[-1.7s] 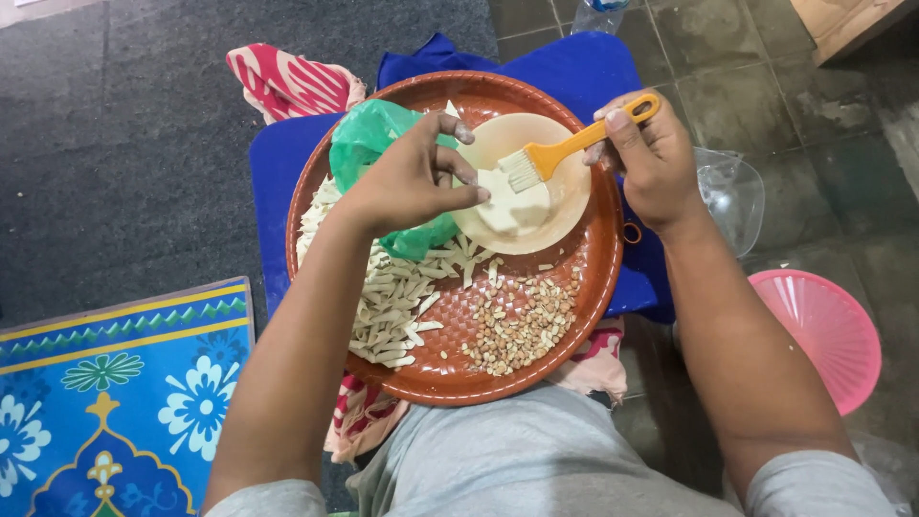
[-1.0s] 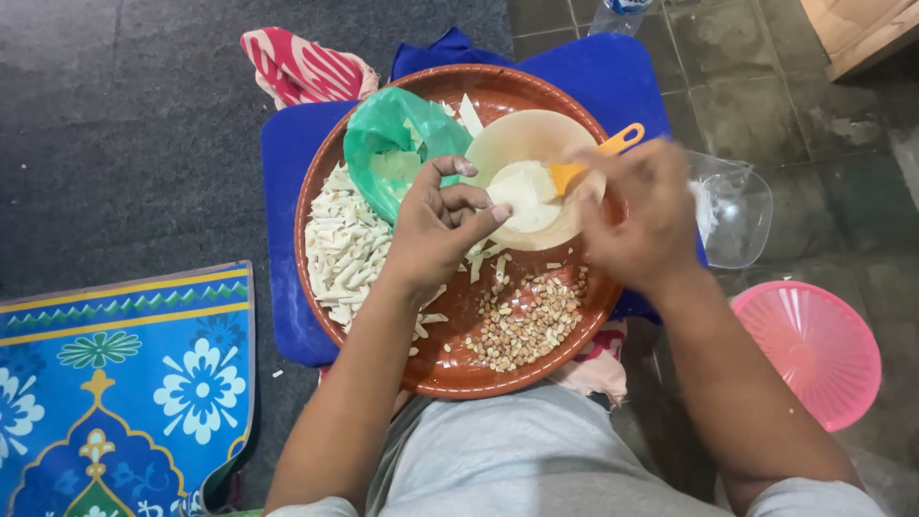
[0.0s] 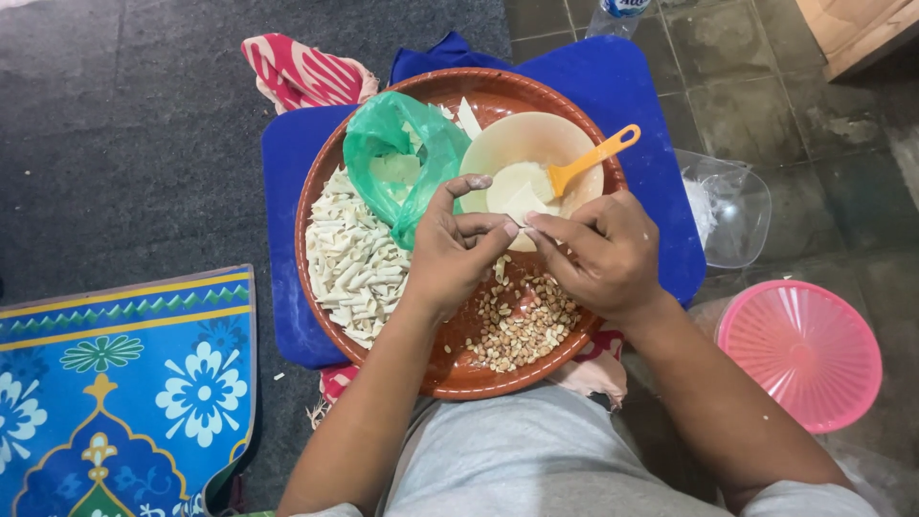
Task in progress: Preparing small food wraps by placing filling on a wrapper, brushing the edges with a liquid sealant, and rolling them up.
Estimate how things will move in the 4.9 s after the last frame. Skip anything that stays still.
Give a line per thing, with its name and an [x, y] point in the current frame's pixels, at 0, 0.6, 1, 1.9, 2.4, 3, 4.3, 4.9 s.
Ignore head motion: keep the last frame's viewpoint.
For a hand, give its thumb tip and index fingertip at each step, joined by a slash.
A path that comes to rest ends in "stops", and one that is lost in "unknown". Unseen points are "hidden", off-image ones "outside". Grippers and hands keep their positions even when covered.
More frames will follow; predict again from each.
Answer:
small white dough wrapper: [523, 217] [522, 220] [520, 221] [515, 222] [528, 231] [527, 236] [534, 250] [536, 277]
left hand: [508, 229]/[482, 187] [512, 227]/[479, 186] [506, 225]/[472, 189] [502, 227]/[468, 190] [515, 241]/[475, 201] [524, 247]/[477, 208] [541, 261]/[489, 216] [542, 280]/[494, 227]
right hand: [537, 225]/[532, 218] [533, 233]/[527, 218] [542, 242]/[546, 197] [600, 454]/[601, 458] [538, 244]/[538, 230] [538, 247]/[533, 236] [552, 264]/[544, 249] [559, 294]/[538, 268]

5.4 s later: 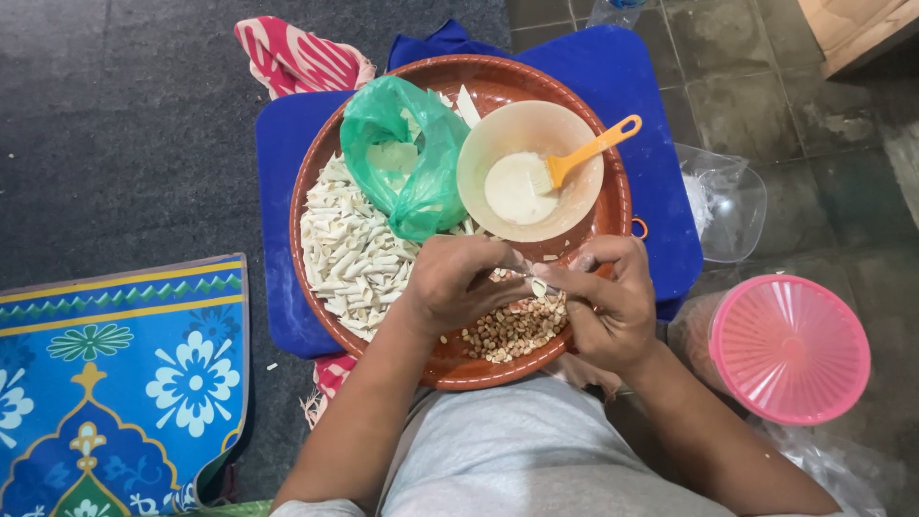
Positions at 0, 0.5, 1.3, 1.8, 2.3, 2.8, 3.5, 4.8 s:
small white dough wrapper: [537, 283] [524, 245] [537, 258] [537, 259] [539, 259] hidden hidden hidden
left hand: [543, 279]/[523, 256] [526, 256]/[498, 208] [523, 259]/[501, 213] [523, 262]/[500, 218] [528, 265]/[505, 222] [455, 292]/[432, 243] [325, 247]/[320, 223] [446, 348]/[450, 325]
right hand: [570, 281]/[540, 269] [546, 272]/[539, 247] [548, 265]/[549, 262] [546, 266]/[548, 264] [550, 261]/[549, 260] [545, 273]/[539, 259] [544, 280]/[535, 269] [522, 304]/[522, 281]

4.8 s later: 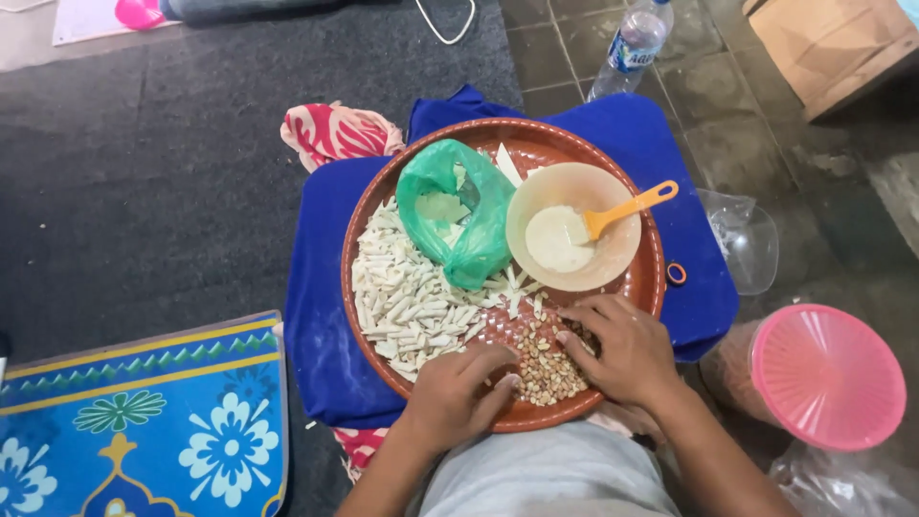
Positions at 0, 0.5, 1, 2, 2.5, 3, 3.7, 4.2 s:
pink and red patterned cloth: [359, 447] [359, 447] [359, 447] [348, 450] [336, 441] [341, 434] [368, 450] [368, 450]
left hand: [509, 383]/[513, 360] [512, 383]/[515, 365] [500, 379]/[509, 358] [263, 364]/[253, 359] [173, 413]/[185, 428] [220, 422]/[209, 443] [339, 313]/[315, 300] [334, 320]/[317, 303]
right hand: [566, 337]/[564, 314] [566, 346]/[554, 312] [575, 340]/[570, 325] [603, 324]/[597, 301] [596, 338]/[591, 317] [622, 340]/[611, 329] [635, 323]/[608, 319] [611, 314]/[600, 317]

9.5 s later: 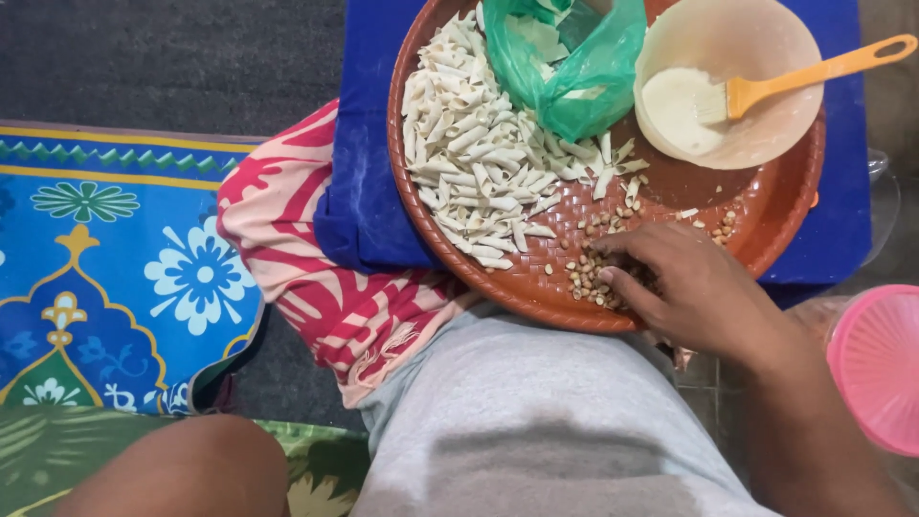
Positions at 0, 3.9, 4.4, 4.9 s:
right hand: [615, 278]/[602, 248] [599, 304]/[597, 277] [595, 310]/[593, 283] [625, 335]/[626, 305]

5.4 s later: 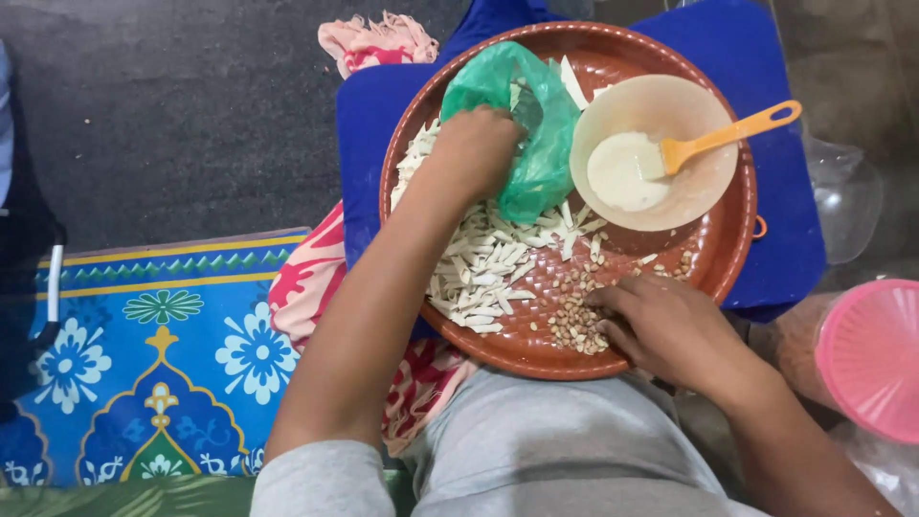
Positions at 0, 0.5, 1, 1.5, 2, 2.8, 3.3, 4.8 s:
small white dough wrapper: hidden hidden [507, 135] [529, 244] [541, 270] [527, 267] [514, 260] [572, 294]
left hand: [494, 151]/[512, 144] [518, 145]/[511, 150] [492, 149]/[487, 141] [521, 257]/[516, 242] [530, 275]/[524, 269] [520, 272]/[512, 267] [506, 271]/[495, 260] [564, 309]/[559, 292]
right hand: [612, 327]/[598, 300] [611, 326]/[599, 297] [619, 324]/[608, 301] [596, 322]/[591, 294] [578, 322]/[585, 310] [587, 295]/[580, 285] [553, 290]/[557, 279] [577, 295]/[583, 256]

